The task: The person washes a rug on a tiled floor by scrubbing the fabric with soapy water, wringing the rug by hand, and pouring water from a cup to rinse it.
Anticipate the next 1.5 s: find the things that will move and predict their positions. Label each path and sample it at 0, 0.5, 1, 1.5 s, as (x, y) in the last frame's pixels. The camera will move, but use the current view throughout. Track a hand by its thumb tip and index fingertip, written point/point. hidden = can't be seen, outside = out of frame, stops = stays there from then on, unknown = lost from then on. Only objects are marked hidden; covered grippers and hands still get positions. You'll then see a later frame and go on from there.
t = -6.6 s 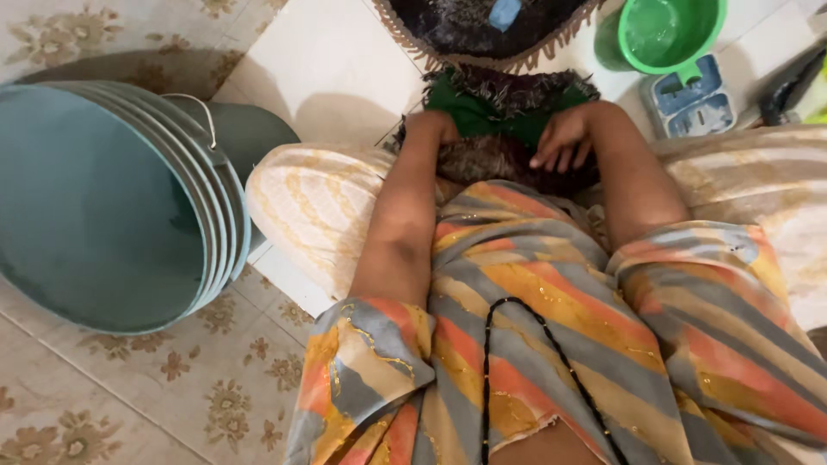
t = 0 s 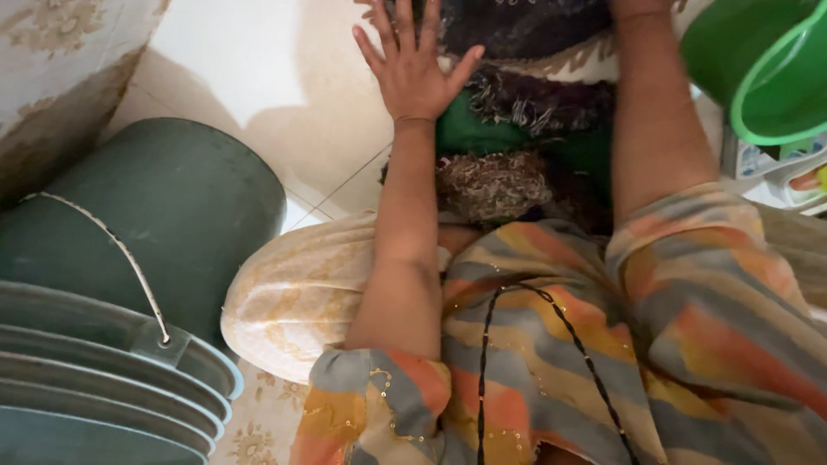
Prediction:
dark oval fringed rug: (517, 26) (571, 14) (477, 6) outside
left hand: (479, 41)/outside (467, 47)/outside (472, 43)/outside (485, 37)/(483, 7)

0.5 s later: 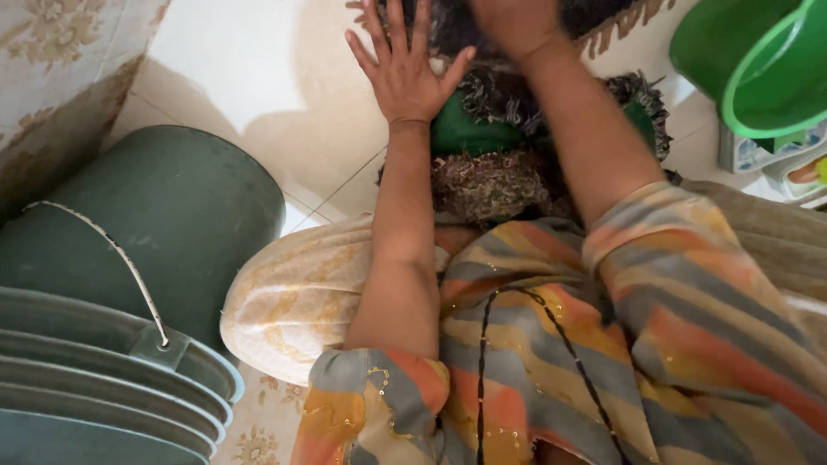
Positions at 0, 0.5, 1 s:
dark oval fringed rug: (569, 18) (476, 8) outside
left hand: (466, 49)/outside (470, 45)/outside (484, 40)/(482, 9)

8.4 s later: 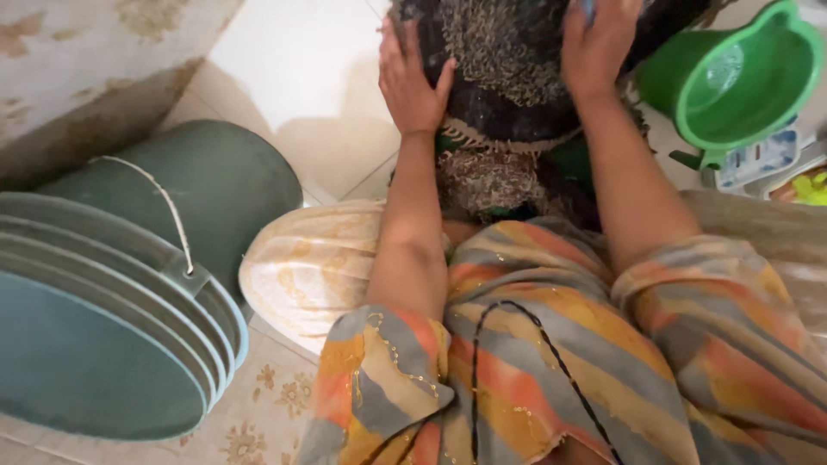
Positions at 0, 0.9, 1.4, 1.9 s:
dark oval fringed rug: (510, 54) (489, 31) (432, 43) (435, 31)
blue soap bar: hidden (530, 74) (461, 95) outside
left hand: (448, 56)/(407, 20) (360, 10)/(367, 15) (281, 28)/(264, 38) (416, 32)/(393, 18)

